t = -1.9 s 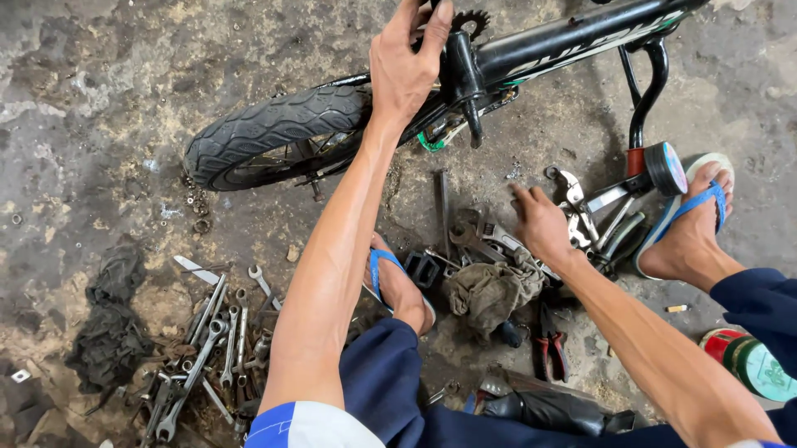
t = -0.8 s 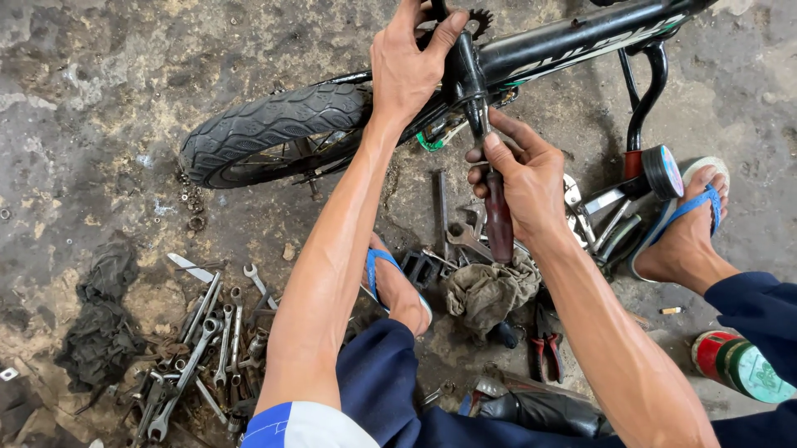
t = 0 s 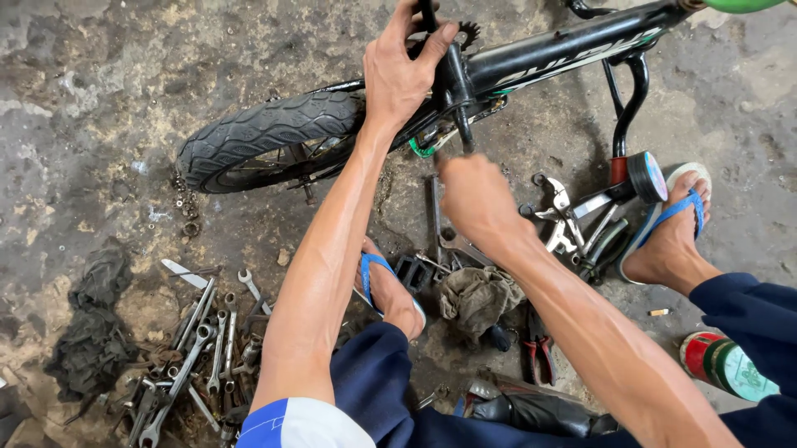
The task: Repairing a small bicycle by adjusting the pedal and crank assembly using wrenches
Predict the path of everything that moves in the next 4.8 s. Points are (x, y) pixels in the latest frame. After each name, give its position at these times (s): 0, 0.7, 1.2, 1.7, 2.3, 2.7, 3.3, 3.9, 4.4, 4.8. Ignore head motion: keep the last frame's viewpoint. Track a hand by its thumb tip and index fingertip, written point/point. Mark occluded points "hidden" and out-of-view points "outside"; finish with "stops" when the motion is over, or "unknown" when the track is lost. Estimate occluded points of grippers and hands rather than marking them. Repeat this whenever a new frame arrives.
screwdriver with dark red handle: (482, 213) (492, 200) (480, 203) (485, 203) (491, 203) (491, 203) (492, 204) (484, 204) (478, 237) (492, 214)
right hand: (460, 188)/(440, 156) (486, 142)/(484, 116) (472, 146)/(479, 112) (463, 172)/(456, 135) (481, 140)/(477, 119) (456, 162)/(442, 139) (482, 144)/(477, 122) (472, 146)/(473, 114) (463, 177)/(470, 135) (476, 154)/(474, 127)

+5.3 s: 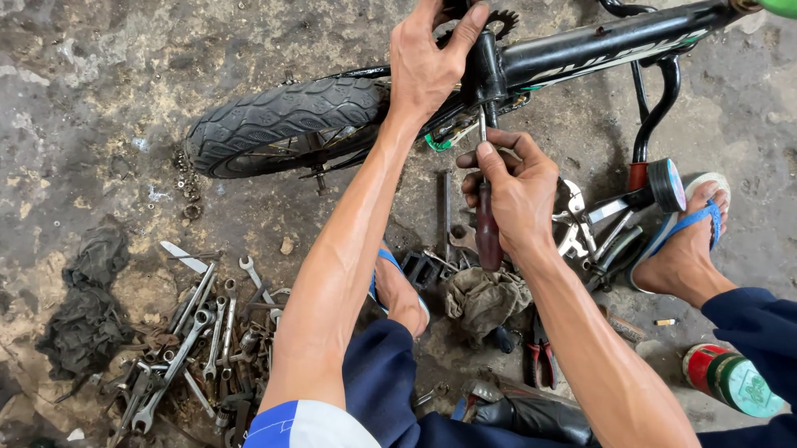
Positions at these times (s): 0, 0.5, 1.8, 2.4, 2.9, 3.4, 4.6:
screwdriver with dark red handle: (486, 205) (467, 232) (501, 203) hidden hidden (571, 235) (571, 235)
crumpled khaki rag: (486, 299) (486, 299) (486, 299) (486, 299) (486, 299) (489, 297) (466, 330)
small black and green bicycle: (503, 70) (504, 73) (504, 68) (510, 73) (512, 80) (545, 159) (545, 159)
left hand: (485, 18)/outside (491, 21)/outside (488, 14)/outside (483, 15)/outside (488, 22)/outside (459, 107)/(443, 70) (478, 307)/(462, 299)
right hand: (483, 152)/(484, 141) (455, 170)/(451, 159) (491, 148)/(492, 129) (507, 142)/(497, 116) (538, 246)/(535, 225) (513, 301)/(512, 288) (515, 275)/(518, 273)

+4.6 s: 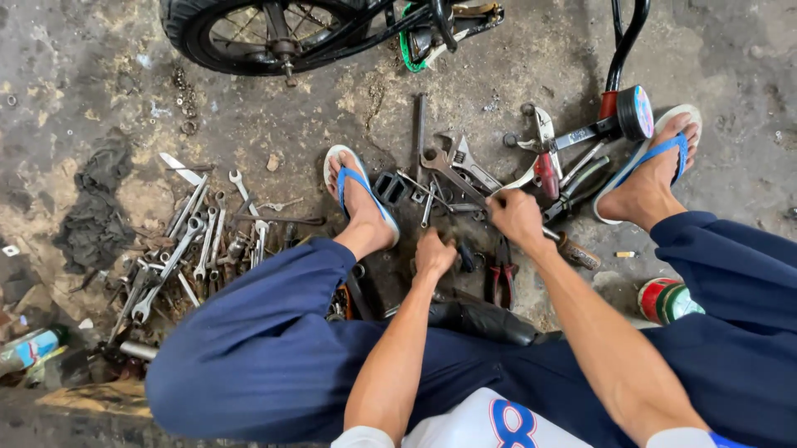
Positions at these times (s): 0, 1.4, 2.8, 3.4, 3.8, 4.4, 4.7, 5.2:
crumpled khaki rag: (436, 259) hidden (409, 280) (409, 280) (420, 265) (449, 220) (440, 245) (440, 245)
round metal bearing cone: hidden (466, 184) (445, 186) (436, 185) (410, 178) (407, 179) (423, 179) (435, 183)
left hand: (451, 240)/(438, 235) (464, 191)/(466, 187) (432, 194)/(435, 179) (421, 190)/(426, 180) (396, 185)/(402, 177) (392, 180)/(400, 177) (408, 183)/(413, 178) (423, 194)/(426, 180)
right hand: (485, 205)/(491, 206) (478, 186)/(474, 184) (464, 169)/(459, 179) (451, 183)/(450, 176) (435, 252)/(423, 243) (467, 201)/(471, 197) (455, 183)/(443, 178) (445, 191)/(442, 175)

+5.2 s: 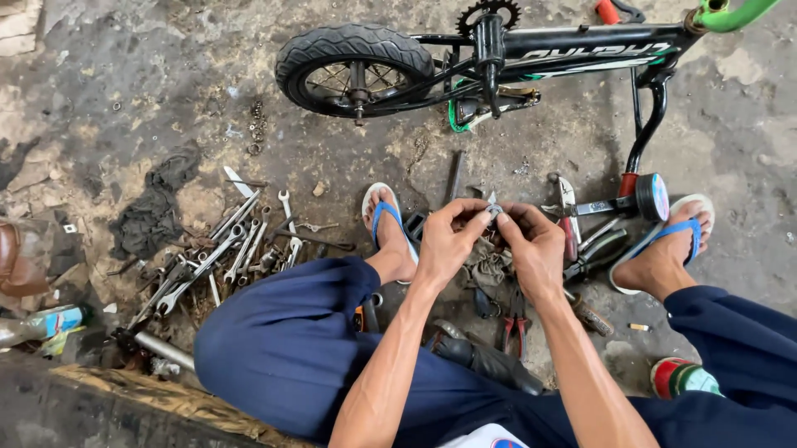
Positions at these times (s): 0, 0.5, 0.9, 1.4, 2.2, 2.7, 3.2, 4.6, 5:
round metal bearing cone: (493, 212) (492, 220) (498, 220) (496, 213) (491, 225) (487, 222) (502, 156) (488, 110) (490, 92)
left hand: (482, 217)/(484, 209) (479, 220)/(488, 213) (491, 227)/(490, 218) (487, 217)/(487, 203) (480, 223)/(483, 216) (470, 232)/(474, 223) (375, 230)/(388, 204) (368, 272)/(388, 246) (383, 273)/(397, 252)
right hand: (501, 220)/(500, 206) (505, 217)/(503, 215) (508, 217)/(508, 221) (507, 216)/(507, 215) (508, 223)/(496, 224) (499, 224)/(496, 214) (499, 163)/(507, 147) (484, 116)/(489, 93) (483, 95)/(497, 80)

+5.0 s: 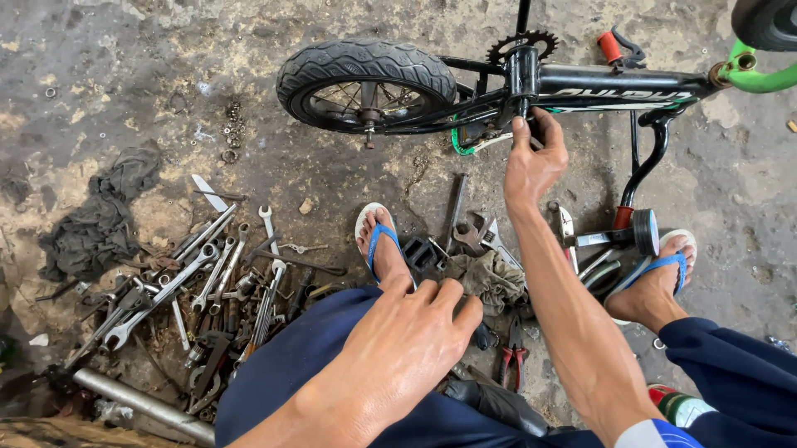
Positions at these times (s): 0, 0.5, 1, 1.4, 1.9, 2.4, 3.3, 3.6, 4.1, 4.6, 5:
crumpled khaki rag: (493, 281) (493, 281) (493, 281) (493, 281) (493, 281) (487, 289) (477, 298) (493, 300) (494, 258) stops
round metal bearing cone: (524, 122) (526, 112) (526, 109) (525, 104) (527, 103) hidden hidden hidden hidden hidden hidden
left hand: (442, 335)/(457, 311) (457, 338)/(467, 315) (460, 338)/(467, 318) (460, 346)/(467, 327) (464, 339)/(468, 323) (449, 336)/(463, 313) (490, 281)/(500, 270) (497, 343)/(524, 332) (516, 333)/(510, 324) (504, 337)/(507, 327) (513, 327)/(493, 317)
right hand: (517, 124)/(533, 110) (510, 116)/(534, 107) (514, 113)/(536, 108) (515, 108)/(537, 105) (514, 104)/(537, 103) (512, 299)/(506, 285) (549, 225)/(551, 227) (551, 218)/(555, 200) (551, 216)/(552, 206) (554, 224)/(557, 211) (547, 223)/(559, 211)

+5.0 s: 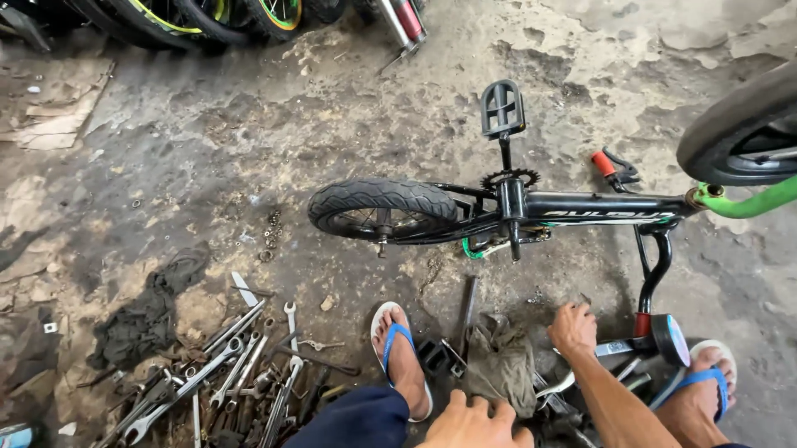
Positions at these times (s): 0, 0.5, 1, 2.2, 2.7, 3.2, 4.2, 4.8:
small metal lock nut: hidden hidden hidden (508, 256) (520, 234) (525, 224) stops
left hand: (519, 438)/(500, 426) (496, 441)/(503, 426) (497, 436)/(503, 426) outside/(511, 439) outside outside outside outside
right hand: (559, 325)/(570, 314) (556, 326)/(550, 305) (543, 326)/(538, 311) (511, 264)/(516, 246) (523, 238)/(525, 229) (521, 228)/(530, 225) (516, 222)/(536, 225) (514, 224)/(533, 227)

